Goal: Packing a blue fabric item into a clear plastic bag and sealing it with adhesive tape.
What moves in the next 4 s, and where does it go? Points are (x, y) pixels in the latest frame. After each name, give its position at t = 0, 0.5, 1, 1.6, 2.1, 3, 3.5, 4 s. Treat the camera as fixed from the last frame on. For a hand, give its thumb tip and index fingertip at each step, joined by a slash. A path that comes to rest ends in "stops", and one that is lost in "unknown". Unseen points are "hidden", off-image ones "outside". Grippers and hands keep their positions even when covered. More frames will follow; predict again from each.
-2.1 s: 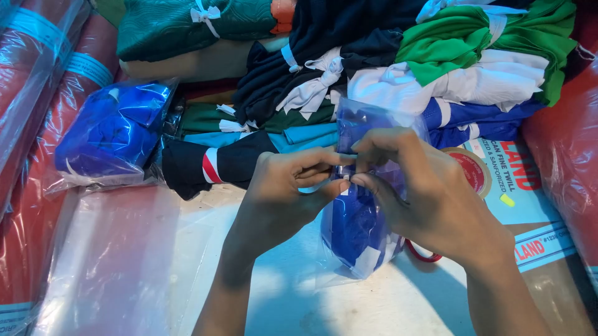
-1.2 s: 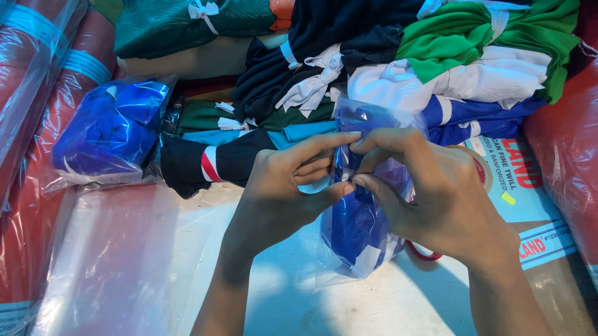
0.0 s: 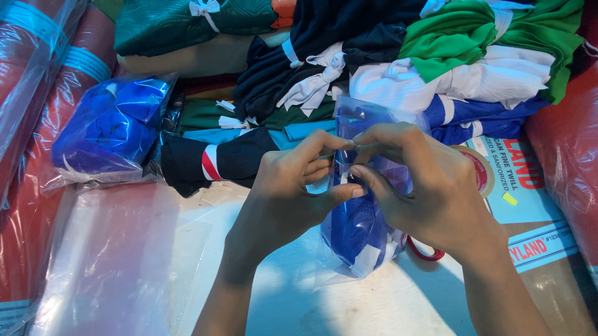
left hand: (365, 193)/(353, 155) (365, 194)/(354, 155) (341, 164)/(349, 150) (344, 161)/(342, 145) (335, 162)/(337, 148) (334, 162)/(331, 146) (323, 147)/(328, 138) (334, 170)/(318, 137)
right hand: (354, 170)/(365, 138) (354, 170)/(366, 136) (356, 187)/(360, 156) (351, 176)/(362, 141) (342, 166)/(356, 134) (338, 150)/(360, 113) (327, 165)/(347, 101) (345, 126)/(351, 91)

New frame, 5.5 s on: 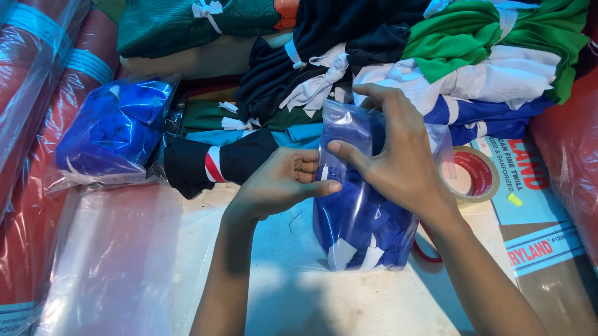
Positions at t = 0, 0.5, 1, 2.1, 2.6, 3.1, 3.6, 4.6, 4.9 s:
clear plastic bag with blue fabric: (372, 187) (372, 187) (371, 188) (343, 176) (336, 176) (336, 173) (347, 147) (312, 79) (315, 81)
left hand: (341, 184)/(347, 170) (339, 185)/(351, 172) (342, 191)/(343, 156) (271, 111)/(294, 112) (259, 104)/(278, 103) (311, 149)/(291, 108) (278, 126)/(288, 102) (308, 137)/(271, 88) (297, 134)/(272, 92)
right hand: (332, 146)/(356, 90) (337, 134)/(361, 93) (335, 149)/(355, 94) (401, 113)/(395, 122) (397, 120)/(401, 110) (397, 106)/(395, 100) (424, 96)/(388, 103) (365, 151)/(358, 88) (363, 165)/(361, 160)

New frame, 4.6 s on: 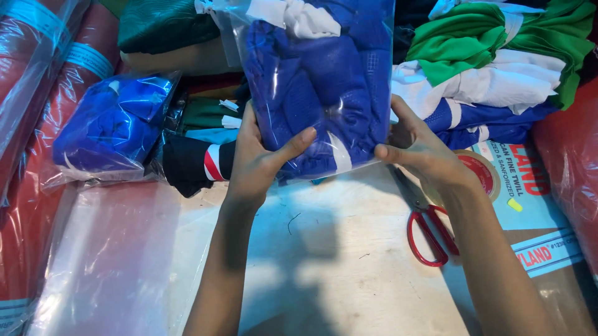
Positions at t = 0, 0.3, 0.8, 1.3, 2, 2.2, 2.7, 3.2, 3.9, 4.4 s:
clear plastic bag with blue fabric: (318, 79) (320, 81) (299, 79) (277, 78) (291, 76) (288, 78) (305, 93) (317, 154) (351, 165) (363, 154)
left hand: (312, 138)/(275, 87) (301, 134)/(277, 91) (276, 125)/(252, 94) (255, 119)/(242, 93) (276, 123)/(251, 86) (275, 119)/(253, 88) (288, 138)/(271, 108) (304, 203)/(283, 164) (341, 231)/(314, 166) (336, 247)/(324, 181)
right hand: (370, 154)/(364, 90) (366, 168)/(364, 162) (384, 156)/(355, 136) (380, 151)/(358, 126) (372, 134)/(372, 133) (381, 123)/(384, 133) (380, 148)/(370, 168) (376, 197)/(372, 203) (370, 215)/(373, 179) (375, 223)/(385, 165)

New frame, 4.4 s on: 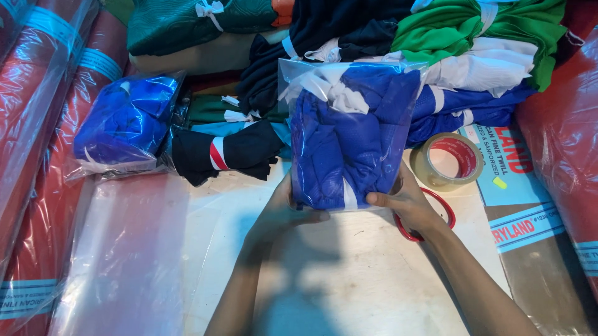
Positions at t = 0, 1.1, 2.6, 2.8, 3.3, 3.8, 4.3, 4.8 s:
clear plastic bag with blue fabric: (349, 136) (342, 145) (335, 156) (336, 155) (317, 142) (330, 147) (328, 143) (358, 129)
left hand: (328, 218)/(316, 163) (323, 211)/(315, 175) (312, 201)/(303, 164) (309, 200)/(302, 165) (294, 193)/(294, 180) (324, 216)/(301, 173) (318, 210)/(304, 167) (308, 203)/(299, 206)
right hand: (364, 198)/(372, 147) (367, 204)/(369, 152) (372, 93)/(376, 84) (383, 73)/(379, 78) (348, 201)/(347, 163) (353, 203)/(349, 179) (355, 198)/(349, 175) (372, 181)/(365, 163)

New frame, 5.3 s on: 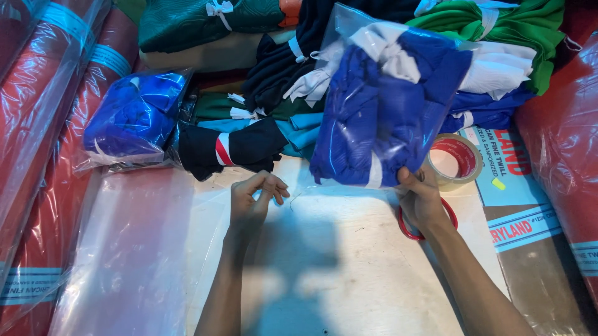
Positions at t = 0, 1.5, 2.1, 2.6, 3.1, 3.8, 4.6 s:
clear plastic bag with blue fabric: (388, 105) (306, 132) (296, 131) (305, 135) (315, 142) (361, 145) (350, 158)
left hand: (275, 175)/(285, 190) (298, 181)/(293, 164) (289, 175)/(284, 165) (292, 176)/(289, 165) (304, 182)/(300, 170) (313, 209)/(304, 205) (287, 188)/(283, 181)
right hand: (400, 159)/(391, 150) (377, 171)/(356, 179) (354, 197)/(358, 176) (364, 202)/(371, 174) (410, 199)/(374, 140) (383, 167)/(384, 152) (379, 178)/(376, 162)

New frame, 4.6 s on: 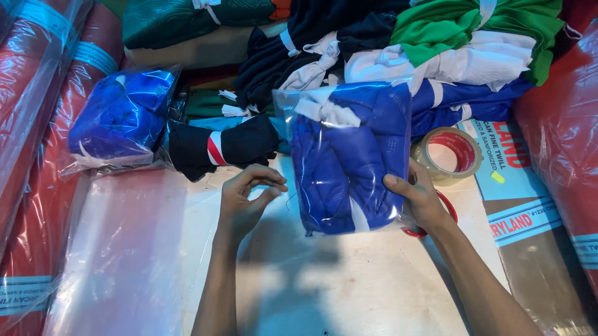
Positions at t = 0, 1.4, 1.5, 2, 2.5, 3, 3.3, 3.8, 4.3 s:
clear plastic bag with blue fabric: (348, 156) (331, 164) (321, 168) (324, 165) (328, 152) (334, 147) (332, 154) (343, 164) (342, 163)
left hand: (283, 188)/(278, 180) (263, 195)/(311, 187) (331, 216)/(320, 184) (302, 183)/(296, 165) (327, 209)/(304, 160) (331, 212)/(312, 166) (322, 201)/(307, 161) (349, 213)/(325, 163) (326, 198)/(312, 167)
right hand: (377, 175)/(374, 159) (380, 182)/(383, 131) (379, 175)/(373, 136) (363, 206)/(351, 172) (353, 204)/(351, 167) (353, 199)/(353, 163) (355, 197)/(350, 163) (354, 195)/(359, 157) (369, 174)/(363, 153)

